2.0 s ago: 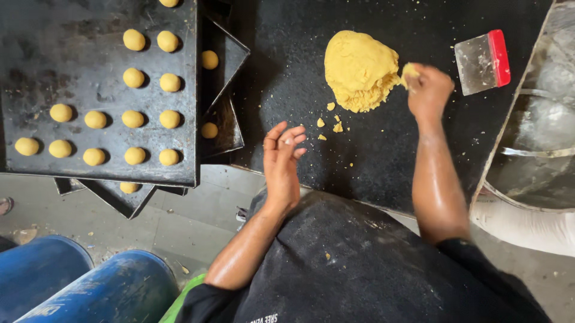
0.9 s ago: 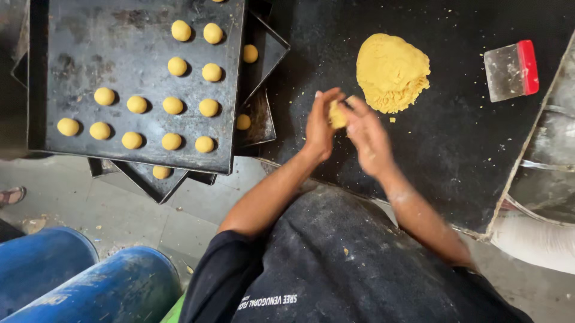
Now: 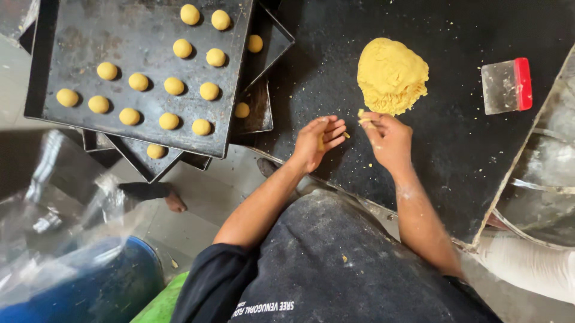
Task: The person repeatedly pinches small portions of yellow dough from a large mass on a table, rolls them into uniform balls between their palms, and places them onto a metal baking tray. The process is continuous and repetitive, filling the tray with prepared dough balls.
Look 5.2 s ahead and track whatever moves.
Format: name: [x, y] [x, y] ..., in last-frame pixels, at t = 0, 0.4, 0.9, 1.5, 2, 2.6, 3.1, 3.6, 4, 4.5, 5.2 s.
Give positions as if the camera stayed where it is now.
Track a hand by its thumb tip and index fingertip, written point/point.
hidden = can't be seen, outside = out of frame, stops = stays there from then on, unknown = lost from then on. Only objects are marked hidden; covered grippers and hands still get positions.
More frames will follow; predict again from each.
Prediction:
small yellow dough ball: [321, 142] [326, 133] [334, 119] [346, 100] [348, 118] hidden hidden hidden [286, 117] [279, 125] [270, 135]
left hand: [324, 118]/[333, 119] [323, 111]/[325, 128] [343, 90]/[349, 70] [326, 72]/[355, 64] [338, 76]/[368, 69] [373, 99]/[365, 68] [307, 91]/[322, 63] [330, 121]/[329, 80] [298, 92]/[315, 99] [221, 96]/[245, 98] [275, 112]/[283, 86]
right hand: [363, 124]/[363, 117] [379, 109]/[378, 98] [362, 130]/[361, 90] [355, 112]/[348, 100] [355, 118]/[358, 86] [398, 73]/[392, 38] [343, 136]/[340, 83] [346, 116]/[340, 59] [309, 114]/[312, 79] [231, 136]/[227, 125] [302, 114]/[305, 95]

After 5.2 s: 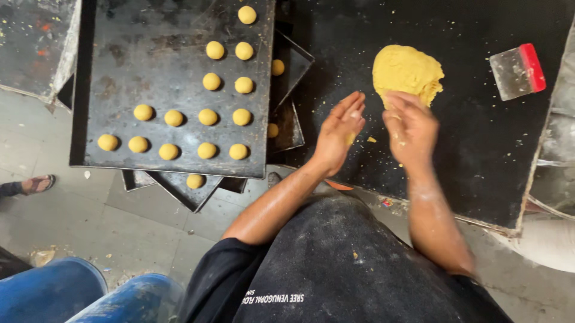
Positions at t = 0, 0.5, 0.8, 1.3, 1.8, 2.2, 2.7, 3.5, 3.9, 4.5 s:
small yellow dough ball: [350, 138] [366, 141] [379, 144] [357, 149] [310, 160] [311, 147] [303, 145] [292, 142] [307, 132] [210, 74]
left hand: [356, 115]/[356, 92] [383, 106]/[386, 58] [360, 131]/[373, 73] [343, 164]/[344, 85] [251, 134]/[259, 73] [267, 189]/[265, 101] [226, 132]/[221, 72] [228, 144]/[232, 79] [227, 127]/[245, 72] [202, 176]/[208, 148]
right hand: [388, 112]/[389, 95] [399, 120]/[407, 63] [393, 125]/[396, 60] [363, 150]/[356, 73] [290, 194]/[295, 104] [273, 129]/[287, 40] [264, 173]/[258, 88] [258, 159]/[240, 79] [303, 150]/[284, 126] [195, 92]/[177, 75]

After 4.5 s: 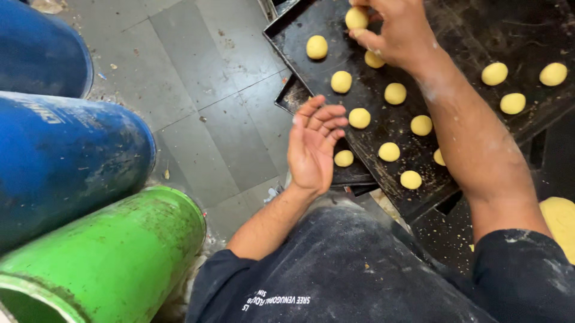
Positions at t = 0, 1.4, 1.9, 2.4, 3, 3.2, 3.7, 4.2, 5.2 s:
small yellow dough ball: [357, 19] outside stops
left hand: [296, 118]/[321, 98] [469, 204]/[474, 214] [461, 196]/[469, 209] [484, 196]/[481, 213] [449, 170]/[435, 191] [474, 197]/[477, 193] [543, 220]/[547, 192] [553, 268]/outside [525, 210]/[508, 218]
right hand: [352, 33]/[357, 2] [539, 209]/[565, 210] [554, 227]/[570, 217] [493, 240]/[503, 231] [507, 223]/[518, 217] [536, 231]/[537, 208] outside [561, 291]/outside [509, 238]/[513, 232]

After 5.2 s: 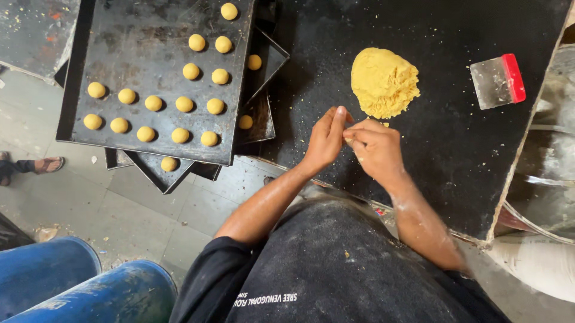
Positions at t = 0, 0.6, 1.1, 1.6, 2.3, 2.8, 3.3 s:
small yellow dough ball: hidden hidden [352, 152] [273, 174] [159, 160] [205, 153] hidden
left hand: [341, 109]/[349, 122] [346, 106]/[340, 79] [337, 161]/[340, 96] [267, 172]/[266, 99] [113, 149]/[146, 67] [166, 143]/[183, 70] [206, 140]/[201, 72]
right hand: [349, 137]/[346, 132] [373, 160]/[364, 95] [345, 134]/[361, 65] [279, 182]/[312, 64] [155, 191]/[147, 77] [182, 133]/[199, 43] [226, 161]/[233, 50]

